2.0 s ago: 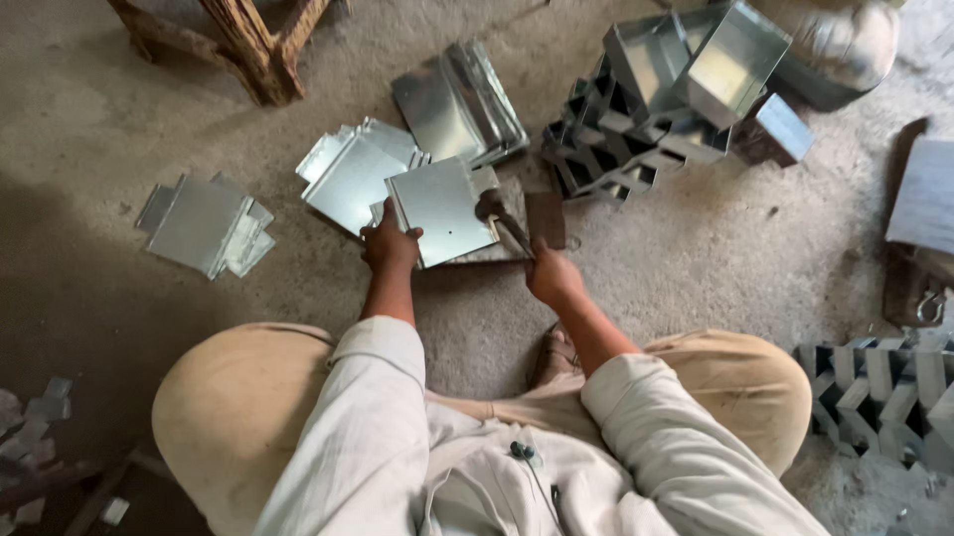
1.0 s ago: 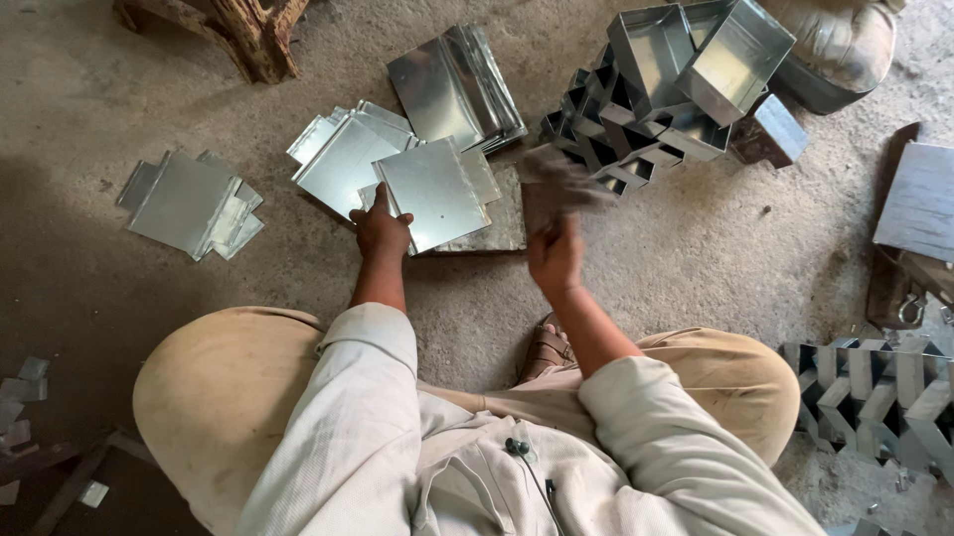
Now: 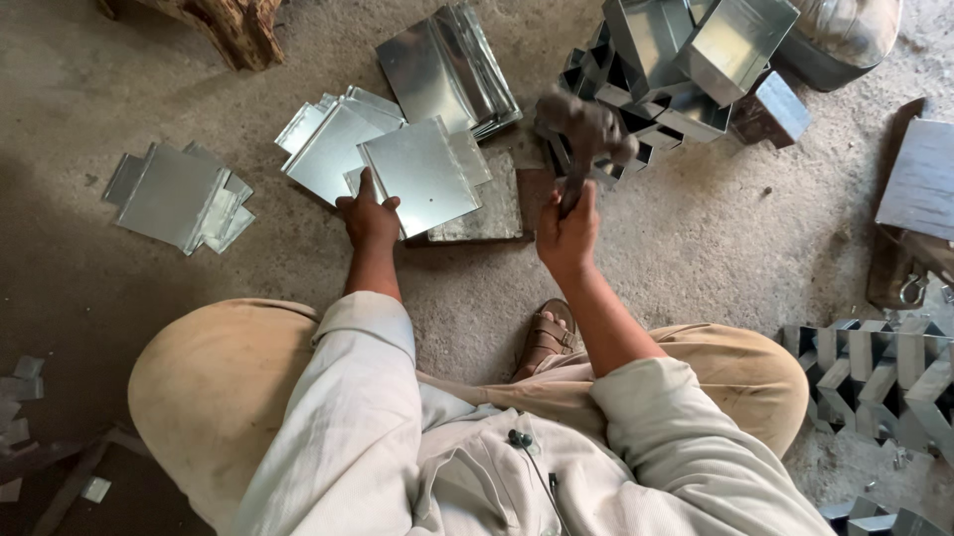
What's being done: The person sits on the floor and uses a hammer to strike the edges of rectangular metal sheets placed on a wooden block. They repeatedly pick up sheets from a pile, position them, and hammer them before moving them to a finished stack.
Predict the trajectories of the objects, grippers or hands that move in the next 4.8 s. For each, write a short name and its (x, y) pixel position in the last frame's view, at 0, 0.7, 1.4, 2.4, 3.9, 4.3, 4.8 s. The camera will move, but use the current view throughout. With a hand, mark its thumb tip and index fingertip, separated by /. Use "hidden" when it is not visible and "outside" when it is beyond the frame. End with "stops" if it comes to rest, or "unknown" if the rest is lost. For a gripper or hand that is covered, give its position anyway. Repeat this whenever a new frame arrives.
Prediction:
hammer: (581, 152) (503, 213) (589, 190) (566, 146) (604, 118) (522, 119) (516, 155)
tabbed metal sheet with small hole: (419, 177) (395, 167) (456, 186) (442, 217) (445, 221) (444, 222) (443, 214)
left hand: (389, 202)/(367, 173) (368, 197)/(328, 164) (503, 202)/(522, 177) (400, 213)/(372, 231) (408, 229)/(372, 220) (405, 229)/(367, 220) (405, 224)/(365, 214)
right hand: (551, 205)/(557, 202) (525, 257)/(525, 237) (567, 203)/(575, 212) (553, 175)/(559, 180) (566, 150)/(576, 147) (522, 172)/(532, 162) (523, 196)/(524, 179)

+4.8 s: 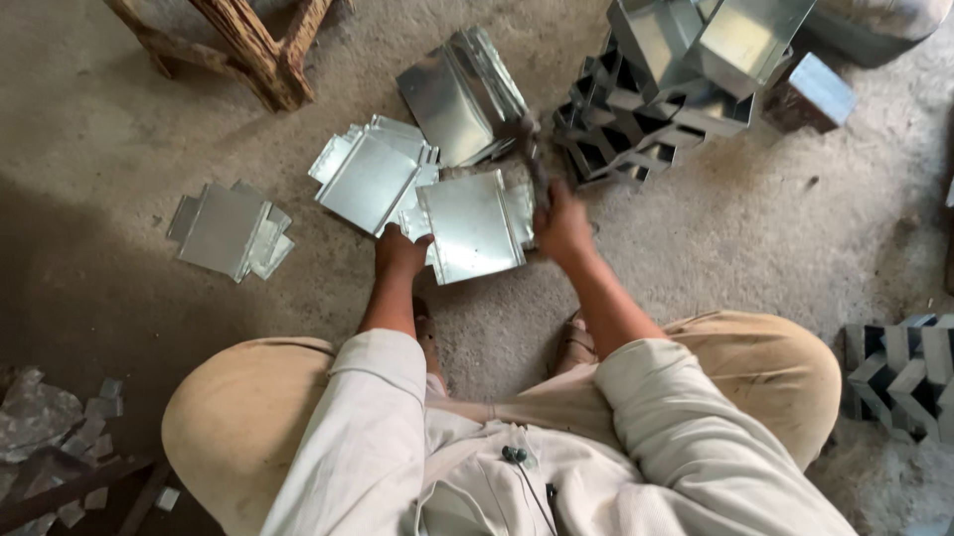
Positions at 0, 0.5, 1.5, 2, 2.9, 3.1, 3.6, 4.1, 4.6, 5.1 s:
hammer: (534, 164) (528, 191) (554, 176) (614, 163) (552, 138) (698, 139) (663, 107) (584, 105) (554, 127) (532, 165)
tabbed metal sheet with small hole: (470, 226) (467, 229) (468, 221) (466, 224) (470, 226) (468, 221) (465, 220) (464, 218) (461, 212) (460, 205)
left hand: (433, 238)/(396, 232) (432, 237)/(393, 227) (432, 233)/(393, 223) (432, 234)/(390, 224) (436, 235)/(392, 227) (435, 232)/(392, 224) (430, 231)/(392, 222) (429, 231)/(392, 224) (427, 227)/(393, 222) (424, 217)/(389, 215)
right hand: (543, 204)/(543, 187) (536, 218)/(542, 188) (551, 203)/(556, 182) (557, 196)/(570, 180) (558, 201)/(562, 195) (592, 181)/(605, 172) (602, 166)/(612, 162) (563, 175)/(573, 177) (558, 185)/(561, 197) (539, 206)/(548, 214)

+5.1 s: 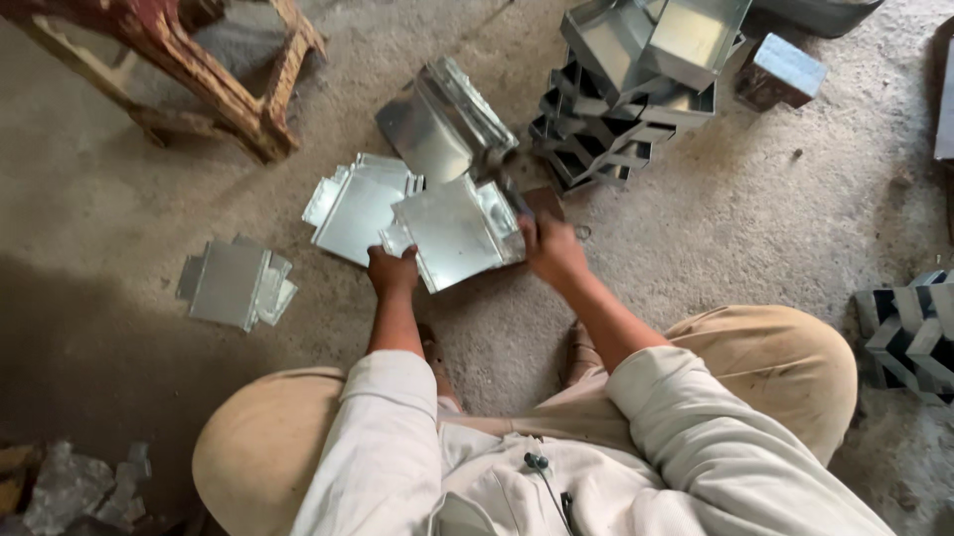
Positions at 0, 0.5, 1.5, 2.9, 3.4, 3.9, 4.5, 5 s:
hammer: (508, 185) (508, 216) (553, 201) (504, 193) (499, 222) (500, 227) (500, 236) (587, 215)
left hand: (416, 248)/(382, 250) (415, 248)/(380, 251) (411, 248)/(382, 251) (400, 249)/(378, 250) (397, 243)/(374, 246) stops
right hand: (521, 222)/(532, 229) (519, 241)/(530, 238) (532, 231)/(538, 230) (525, 234)/(541, 243) (524, 252)/(538, 254) (528, 247)/(539, 248) (530, 268)/(543, 265) (542, 244)/(547, 244)

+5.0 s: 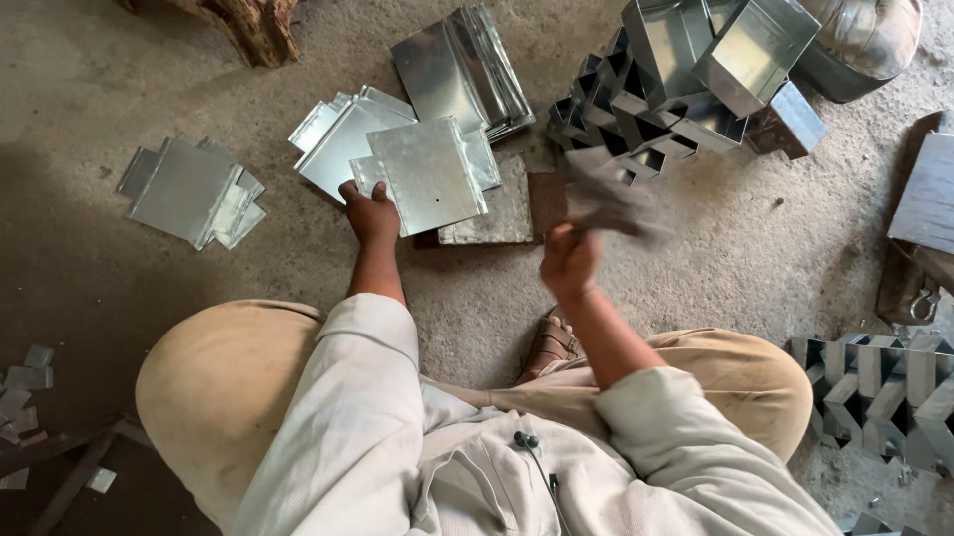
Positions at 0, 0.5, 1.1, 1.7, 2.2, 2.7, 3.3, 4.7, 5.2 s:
hammer: (599, 205) (691, 179) (621, 185) (506, 205) (503, 211) (526, 191) (534, 216) (668, 110) (632, 197)
tabbed metal sheet with small hole: (425, 176) (417, 175) (416, 174) (412, 170) (408, 167) (431, 185) (424, 175) (446, 211) (448, 212)
left hand: (378, 185)/(357, 184) (371, 187)/(347, 185) (368, 188)/(344, 185) (365, 186)/(341, 184) (364, 188)/(340, 186) (380, 190)/(360, 187) (384, 171)/(364, 161) (410, 219)/(356, 194) (429, 235)/(401, 193)
right hand: (548, 224)/(551, 225) (592, 208)/(589, 205) (561, 213)/(561, 217) (528, 244)/(538, 246) (524, 249)/(536, 247) (528, 230)/(534, 226) (528, 232)/(532, 247) (609, 186)/(617, 177) (586, 201)/(597, 177)

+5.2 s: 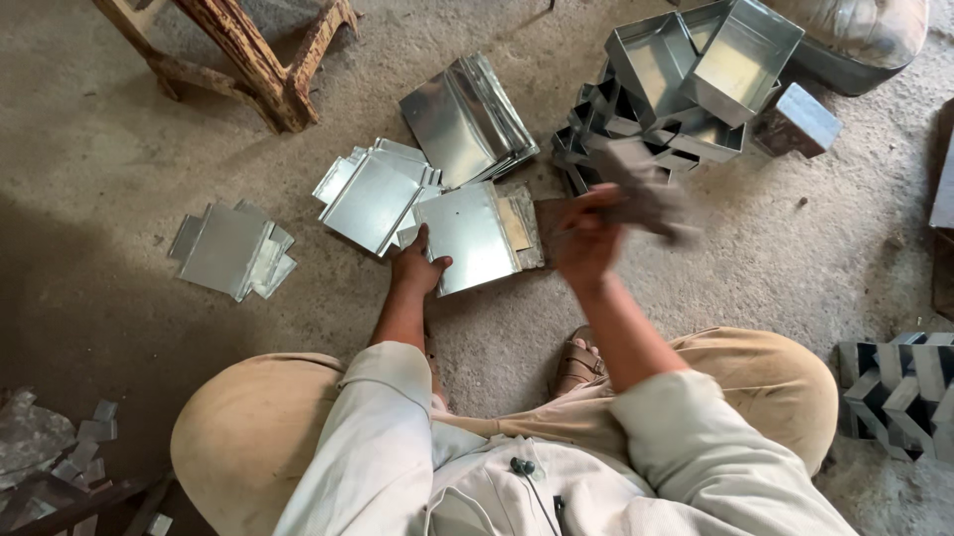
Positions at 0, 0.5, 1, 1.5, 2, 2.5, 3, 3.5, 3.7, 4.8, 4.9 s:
hammer: (623, 203) (619, 119) (561, 117) (513, 166) (518, 194) (513, 209) (530, 200) (578, 163) (512, 201) (541, 196) (524, 202)
right hand: (579, 211)/(588, 187) (585, 170)/(603, 148) (558, 171)/(560, 156) (527, 208)/(533, 191) (530, 222)/(533, 207) (526, 236)/(532, 215) (537, 220)/(541, 204) (555, 208)/(566, 186) (533, 229)/(541, 208) (537, 224)/(545, 222) (531, 230)/(541, 234)

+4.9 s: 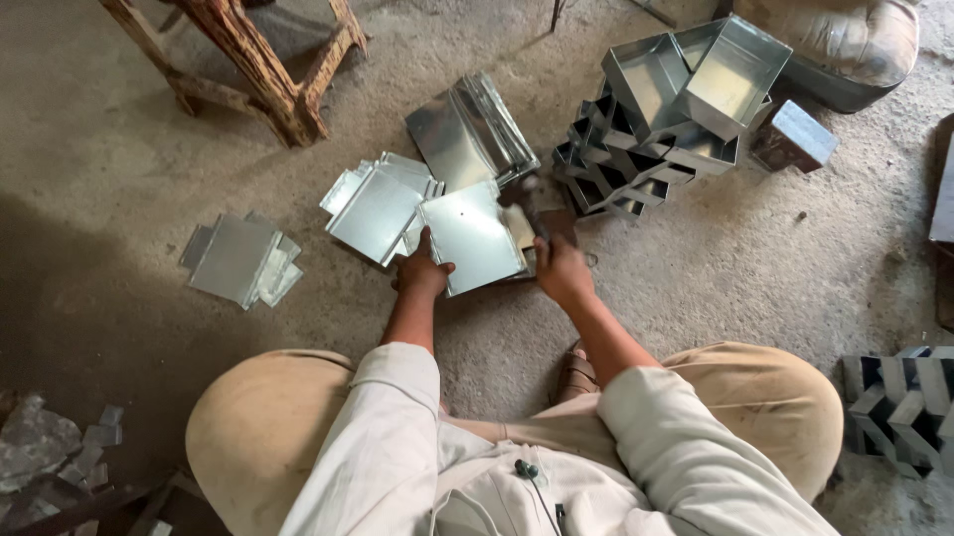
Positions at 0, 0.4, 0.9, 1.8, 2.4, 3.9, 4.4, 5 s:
hammer: (531, 213) (604, 198) (641, 181) (551, 187) (574, 169) (521, 227) (526, 240) (603, 171)
tabbed metal sheet with small hole: (471, 238) (471, 237) (469, 237) (466, 232) (461, 228) (453, 225) (445, 227) (453, 229)
left hand: (450, 266)/(425, 229) (451, 266)/(427, 230) (447, 264)/(420, 227) (446, 260)/(417, 221) (442, 259)/(414, 226) (436, 256)/(405, 226) (427, 255)/(401, 228) (433, 259)/(409, 232)
right hand: (537, 241)/(547, 245) (580, 227)/(571, 229) (580, 212)/(583, 218) (553, 226)/(562, 240) (573, 218)/(574, 225) (541, 267)/(553, 254) (548, 279)/(558, 273) (575, 225)/(585, 230)

